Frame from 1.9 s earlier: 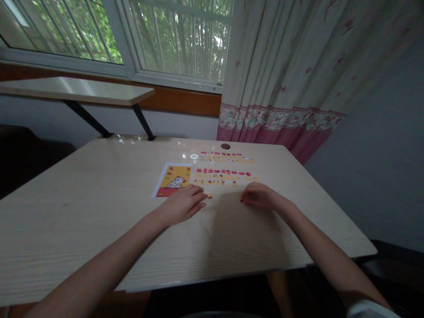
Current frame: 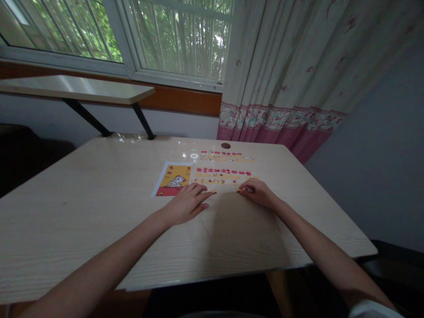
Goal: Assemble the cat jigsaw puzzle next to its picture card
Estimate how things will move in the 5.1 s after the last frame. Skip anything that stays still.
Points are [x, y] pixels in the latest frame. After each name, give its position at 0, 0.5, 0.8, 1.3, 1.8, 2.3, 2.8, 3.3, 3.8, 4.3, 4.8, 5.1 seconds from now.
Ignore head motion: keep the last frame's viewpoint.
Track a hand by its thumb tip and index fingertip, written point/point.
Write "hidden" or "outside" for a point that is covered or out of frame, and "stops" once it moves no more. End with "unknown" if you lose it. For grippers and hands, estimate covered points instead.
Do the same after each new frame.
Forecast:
yellow puzzle piece with red patch: [234, 182] [234, 182] [234, 182] [234, 182] [234, 182] [234, 182] [234, 182] [234, 182] [236, 183] [241, 183] [240, 187] [223, 199]
left hand: [207, 205]/[214, 194] [207, 204]/[214, 194] [202, 197]/[204, 189] [161, 174]/[165, 168] [163, 176]/[167, 171] [161, 181]/[165, 175] [160, 176]/[165, 169] [162, 174]/[166, 168] [163, 174]/[167, 167] [184, 181]/[187, 177] [213, 202]/[218, 202] [217, 202]/[218, 205]
right hand: [241, 191]/[241, 190] [241, 191]/[240, 191] [241, 192]/[241, 191] [247, 193]/[245, 189] [247, 192]/[245, 190] [247, 192]/[244, 190] [247, 192]/[244, 190] [245, 188]/[243, 189] [243, 188]/[238, 186] [243, 188]/[240, 185] [241, 188]/[241, 188] [226, 199]/[226, 198]

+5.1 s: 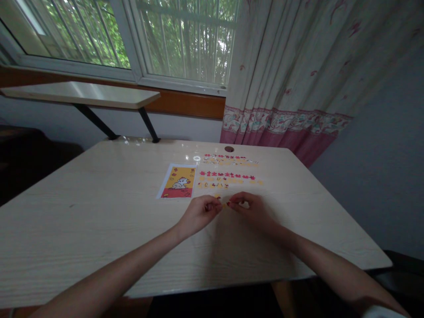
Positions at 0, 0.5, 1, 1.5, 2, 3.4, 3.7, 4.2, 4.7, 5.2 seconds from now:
yellow puzzle piece with red patch: [227, 204] [225, 202] [225, 200] [220, 200] stops
left hand: [221, 207]/[221, 210] [221, 205]/[221, 209] [219, 202]/[219, 207] [206, 200]/[216, 196] [207, 201]/[216, 197] [210, 208]/[220, 200] stops
right hand: [229, 204]/[229, 203] [231, 201]/[229, 197] [230, 202]/[229, 203] [223, 202]/[223, 203] [223, 201]/[223, 202] [245, 198]/[243, 197] [246, 197]/[244, 196] [253, 189]/[251, 189] [258, 185]/[254, 181] [255, 188]/[251, 185]

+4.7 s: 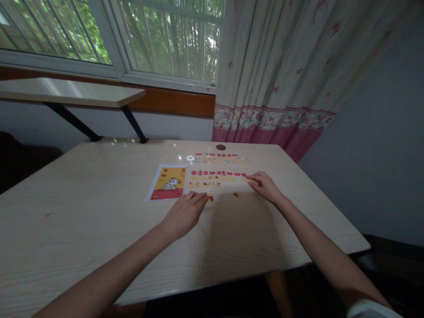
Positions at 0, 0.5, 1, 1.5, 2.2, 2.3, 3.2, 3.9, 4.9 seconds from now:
small yellow puzzle piece: hidden hidden hidden hidden [202, 178] [203, 178] [212, 181] [217, 187] [217, 196]
left hand: [198, 208]/[209, 198] [200, 207]/[210, 198] [200, 208]/[210, 199] [190, 188]/[192, 187] [201, 177]/[203, 180] [202, 177]/[203, 180] [215, 183]/[212, 182] [212, 189]/[212, 187] [205, 201]/[208, 198]
right hand: [249, 182]/[246, 178] [247, 185]/[242, 182] [247, 184]/[242, 180] [247, 184]/[242, 180] [247, 184]/[243, 180] [247, 184]/[242, 180] [234, 185]/[231, 183] [225, 187]/[225, 188] [222, 196]/[222, 197]

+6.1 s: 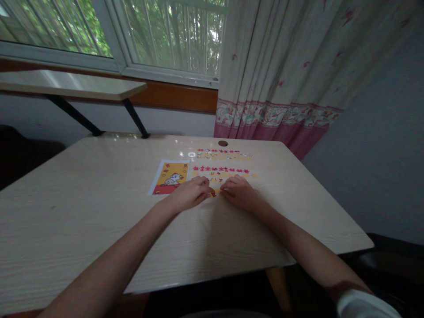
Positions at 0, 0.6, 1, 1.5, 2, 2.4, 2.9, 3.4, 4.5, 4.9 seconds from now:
small yellow puzzle piece: hidden hidden hidden [230, 176] [230, 176] [231, 179] [221, 187] [220, 185] [223, 192] [223, 193]
left hand: [207, 195]/[213, 194] [209, 195]/[212, 190] [208, 197]/[210, 191] [209, 197]/[210, 192] [193, 177]/[192, 178] [194, 177]/[192, 178] [219, 191]/[218, 191] [219, 190]/[217, 192] [207, 193]/[215, 193] [208, 193]/[215, 194]
right hand: [224, 192]/[222, 192] [237, 189]/[235, 188] [240, 192]/[239, 191] [236, 184]/[232, 177] [233, 182]/[231, 179] [233, 183]/[230, 180] [223, 188]/[225, 187] [224, 189]/[221, 182] [224, 193]/[225, 190] [224, 195]/[224, 189]

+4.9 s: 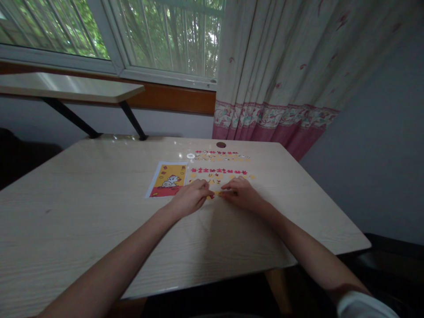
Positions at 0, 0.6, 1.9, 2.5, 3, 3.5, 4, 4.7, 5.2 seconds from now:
small yellow puzzle piece: hidden hidden [243, 177] [243, 177] [245, 179] [246, 182] [236, 183] [224, 193] [224, 193]
left hand: [206, 195]/[213, 196] [207, 195]/[213, 197] [204, 196]/[204, 196] [207, 197]/[205, 197] [207, 197]/[205, 196] [206, 197]/[206, 194] [217, 200]/[221, 199] [220, 194]/[219, 197] [219, 194]/[218, 197]
right hand: [223, 196]/[222, 190] [223, 195]/[221, 194] [240, 193]/[238, 191] [236, 193]/[236, 192] [247, 181]/[244, 177] [246, 183]/[245, 182] [240, 184]/[237, 181] [231, 193]/[230, 190] [230, 193]/[229, 193]

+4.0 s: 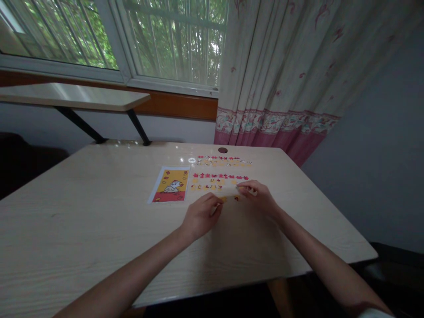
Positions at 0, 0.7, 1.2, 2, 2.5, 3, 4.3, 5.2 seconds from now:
small yellow puzzle piece: [237, 188] [226, 199] stops
left hand: [218, 205]/[222, 205] [221, 200]/[221, 203] [220, 200]/[220, 202] [217, 208]/[222, 203] [221, 210]/[225, 200] [221, 210]/[226, 201] [221, 210]/[226, 201] [210, 202]/[213, 195]
right hand: [241, 190]/[238, 187] [232, 199]/[231, 196] [232, 199]/[231, 199] [234, 197]/[235, 198] [232, 199]/[234, 199] [239, 200]/[237, 196] [236, 200]/[236, 198] [241, 196]/[238, 192]

